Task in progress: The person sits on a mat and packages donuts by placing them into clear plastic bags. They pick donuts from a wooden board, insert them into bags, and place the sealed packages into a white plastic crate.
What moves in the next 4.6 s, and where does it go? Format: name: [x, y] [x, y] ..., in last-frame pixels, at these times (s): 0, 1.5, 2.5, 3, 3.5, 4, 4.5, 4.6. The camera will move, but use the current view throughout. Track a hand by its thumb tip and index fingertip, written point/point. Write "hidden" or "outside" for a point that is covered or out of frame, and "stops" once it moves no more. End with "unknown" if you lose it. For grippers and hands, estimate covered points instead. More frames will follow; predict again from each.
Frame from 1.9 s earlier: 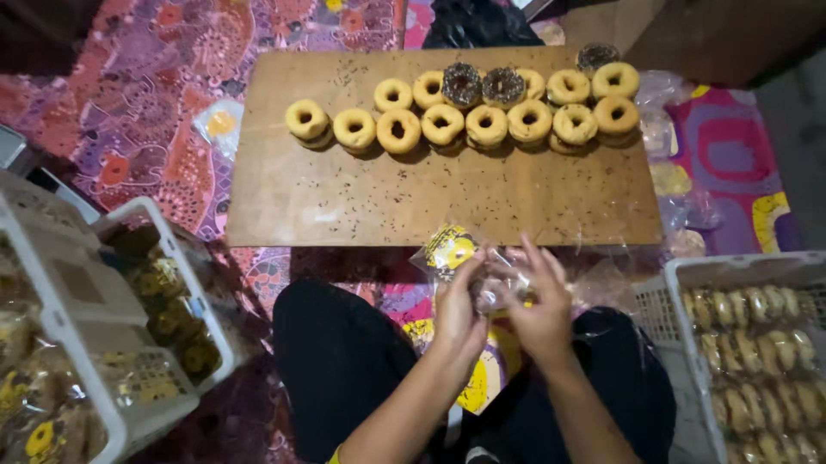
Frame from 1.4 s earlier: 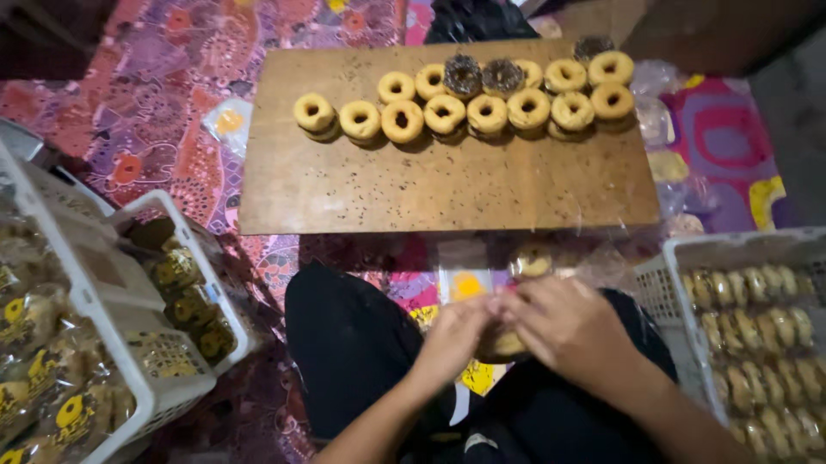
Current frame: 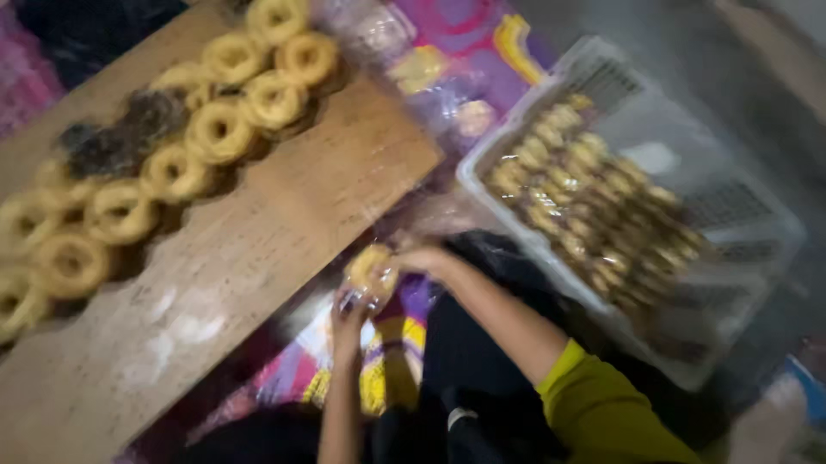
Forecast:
chocolate sprinkle donut: [370, 273] [525, 156] hidden hidden hidden hidden hidden hidden
clear bag with yellow logo: [368, 280] [526, 154] hidden hidden hidden hidden hidden hidden
chocolate sprinkle donut: [152, 119] [152, 119] [152, 119] [152, 119] [221, 276] [265, 338] outside outside
clear bag with yellow logo: hidden hidden hidden [221, 383] [152, 303] [237, 345] outside outside
left hand: [367, 297]/[359, 284] [430, 246]/[418, 232] [346, 343]/[303, 320] [192, 378]/[216, 342] [140, 305]/[173, 262] [250, 325]/[235, 312] [369, 462]/[373, 437] outside
right hand: [383, 274]/[383, 257] [520, 162]/[531, 141] [308, 321]/[298, 310] [272, 293]/[232, 281] [260, 286]/[226, 135] [299, 341]/[277, 302] [388, 349]/[366, 334] [416, 318]/[360, 290]

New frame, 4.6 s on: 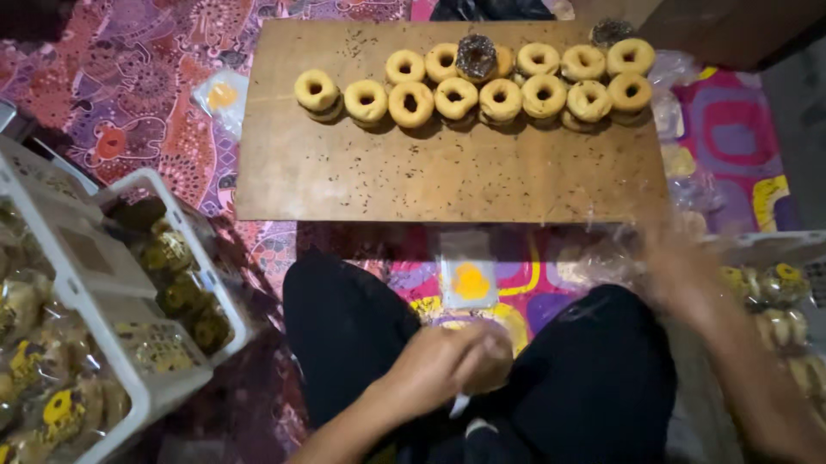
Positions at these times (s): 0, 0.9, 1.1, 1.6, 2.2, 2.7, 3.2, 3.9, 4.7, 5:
chocolate sprinkle donut: [486, 379] [389, 326] [520, 260] [529, 260] [529, 260] [529, 260] [529, 260] [529, 260] hidden hidden
clear bag with yellow logo: [496, 369] [388, 329] [520, 260] [529, 260] [529, 260] [529, 260] [529, 260] [529, 260] hidden hidden
chocolate sprinkle donut: [476, 57] [476, 57] [476, 57] [476, 57] [471, 78] [480, 231] [525, 274] [480, 377] [523, 264] [534, 263]
clear bag with yellow logo: hidden hidden hidden hidden [372, 171] [459, 208] [525, 273] [480, 377] [523, 263] [535, 262]
left hand: [502, 369]/[516, 359] [370, 345]/[363, 326] [442, 291]/[435, 263] [450, 273]/[435, 244] [355, 173]/[383, 157] [458, 213]/[463, 208] [497, 258]/[505, 249] [481, 326]/[503, 322] [471, 290]/[465, 276] [501, 252]/[499, 234]
right hand: [581, 299]/[569, 246] [423, 319]/[426, 310] [519, 268]/[538, 262] [449, 274]/[452, 276] [456, 97]/[509, 34] [478, 256]/[541, 186] [536, 257]/[535, 243] [469, 392]/[467, 377] [519, 275]/[523, 262] [538, 257]/[564, 248]

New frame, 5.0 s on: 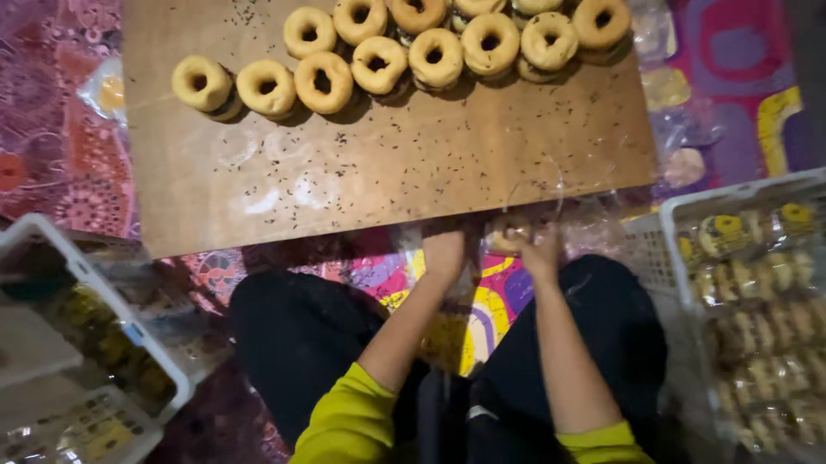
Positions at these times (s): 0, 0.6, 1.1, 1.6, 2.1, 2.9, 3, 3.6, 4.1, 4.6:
chocolate sprinkle donut: [508, 237] [511, 241] [502, 267] stops
clear bag with yellow logo: [508, 237] [511, 243] [502, 267] stops
golden donut with chocolate side: [490, 41] [490, 41] [490, 41] [490, 41] [490, 41] [484, 263] [484, 256] [478, 327] [415, 333] [360, 338]
clear bag with yellow logo: hidden hidden [421, 325] [426, 320] [461, 231] [447, 187] [460, 206] [473, 320] [516, 462] [357, 341]
left hand: [469, 233]/[465, 213] [461, 232]/[463, 226] [420, 262]/[432, 264] [396, 294]/[389, 279] [402, 247]/[417, 218] [427, 182]/[459, 178] [462, 217]/[467, 198] [473, 312]/[482, 295] [484, 402]/[499, 390] [336, 378]/[332, 374]
right hand: [512, 230]/[539, 216] [509, 259]/[525, 242] [421, 319]/[419, 296] [431, 291]/[424, 274] [495, 326]/[474, 275] [512, 243]/[484, 230] [508, 249]/[480, 240] [504, 303]/[502, 292] [569, 347]/[549, 309] [397, 352]/[393, 346]

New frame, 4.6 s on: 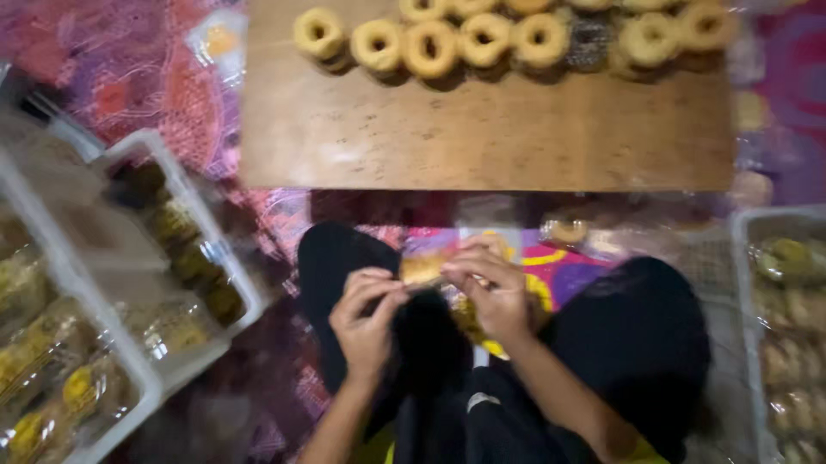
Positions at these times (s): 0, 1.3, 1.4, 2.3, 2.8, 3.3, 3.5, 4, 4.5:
golden donut with chocolate side: [423, 271] [781, 352] outside hidden hidden hidden hidden hidden hidden
clear bag with yellow logo: [423, 271] [757, 358] [807, 331] hidden hidden hidden hidden hidden hidden
golden donut with chocolate side: [484, 39] [484, 39] [484, 39] [484, 39] [484, 39] [484, 39] [509, 53] [509, 215] [546, 299]
clear bag with yellow logo: hidden hidden hidden hidden hidden [394, 197] [421, 151] [497, 194] [544, 291]
left hand: [401, 297]/[397, 293] [630, 285]/[654, 319] [631, 288]/[643, 315] [439, 231]/[436, 222] [472, 261]/[459, 225] [351, 166]/[379, 156] [388, 128]/[419, 120] [511, 185]/[514, 171] [532, 260]/[547, 261]
right hand: [457, 288]/[452, 284] [754, 377]/[768, 308] [801, 335]/[790, 288] outside [469, 230]/[466, 204] [503, 76]/[495, 49] [519, 79]/[519, 85] [527, 230]/[541, 189] [574, 271]/[566, 242]

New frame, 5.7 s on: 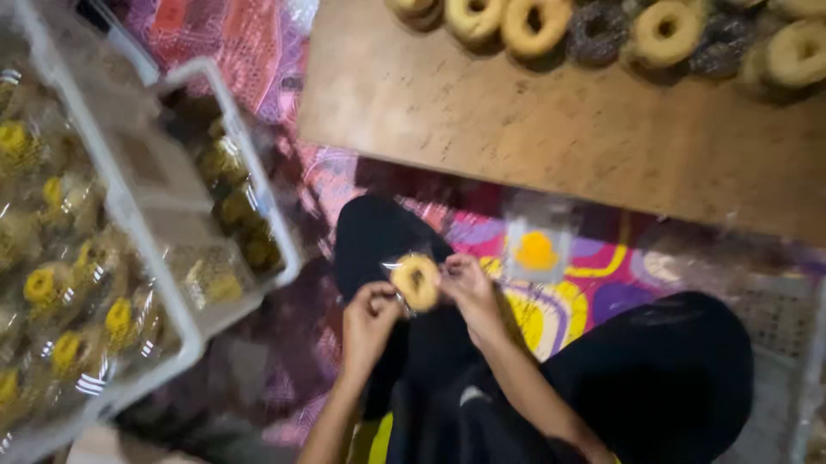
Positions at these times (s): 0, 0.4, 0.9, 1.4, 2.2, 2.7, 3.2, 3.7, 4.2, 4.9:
golden donut with chocolate side: [416, 281] [513, 263] [622, 243] [622, 243] [622, 243] [622, 243] [622, 243] [622, 243] [622, 243] hidden
clear bag with yellow logo: [414, 284] [512, 265] [622, 243] [622, 243] [622, 243] [622, 243] [622, 243] [622, 243] [622, 243] hidden
golden donut with chocolate side: [534, 22] [534, 22] [534, 22] [574, 107] [571, 254] [588, 282] [592, 271] [595, 421] [516, 359] [601, 277]
clear bag with yellow logo: hidden hidden [511, 202] [455, 120] [555, 206] [595, 243] [600, 251] [607, 414] [518, 357] [602, 276]
left hand: [399, 302]/[396, 289] [525, 253]/[514, 219] [485, 217]/[511, 218] [444, 111]/[476, 106] [565, 209]/[547, 143] [609, 250]/[603, 181] [590, 240]/[594, 232] [579, 366]/[590, 364] [489, 304]/[497, 309] [539, 256]/[529, 215]
right hand: [447, 289]/[450, 277] [574, 227]/[583, 211] [516, 262]/[514, 231] [592, 95]/[589, 105] [602, 267]/[591, 244] [622, 271]/[604, 244] [623, 277]/[624, 258] [688, 337]/[687, 318] [562, 302]/[542, 300] [611, 231]/[621, 226]

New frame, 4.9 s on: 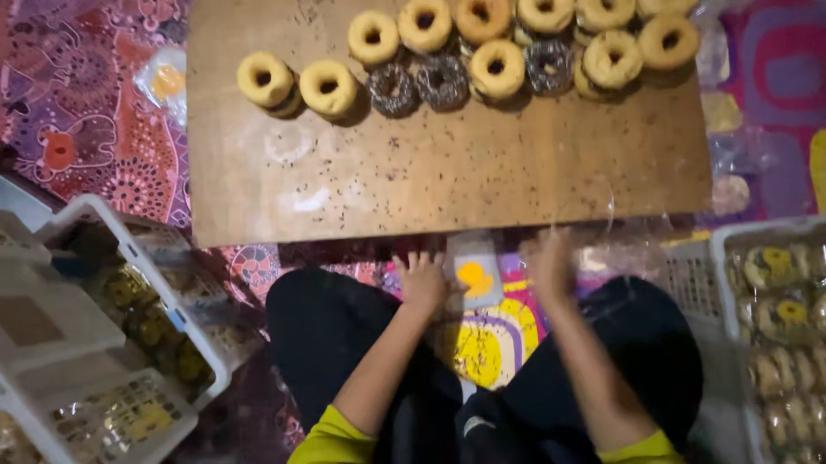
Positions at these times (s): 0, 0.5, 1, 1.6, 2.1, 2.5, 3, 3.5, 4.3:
golden donut with chocolate side: [504, 303] [537, 252] [537, 252] [537, 252] [537, 252] [537, 252] [537, 252] hidden hidden
clear bag with yellow logo: [504, 302] [537, 252] [537, 252] [537, 252] [537, 252] [537, 252] [537, 252] hidden hidden
golden donut with chocolate side: [328, 86] [328, 86] [383, 158] [455, 275] [509, 442] [459, 448] [379, 332] [492, 254] [713, 401]
clear bag with yellow logo: hidden hidden [305, 212] [445, 266] [512, 428] [460, 442] [378, 334] [488, 260] [707, 397]
left hand: [461, 288]/[442, 251] [411, 277]/[381, 256] [276, 204]/[304, 186] [447, 268]/[436, 245] [498, 408]/[505, 398] [430, 378]/[458, 369] [372, 352]/[367, 341] [482, 263]/[475, 249] [566, 375]/[574, 382]
right hand: [519, 244]/[526, 237] [425, 293]/[420, 275] [388, 161]/[381, 149] [482, 307]/[492, 265] [547, 374]/[548, 346] [469, 387]/[462, 381] [412, 322]/[410, 311] [555, 256]/[552, 246] [702, 410]/[732, 380]

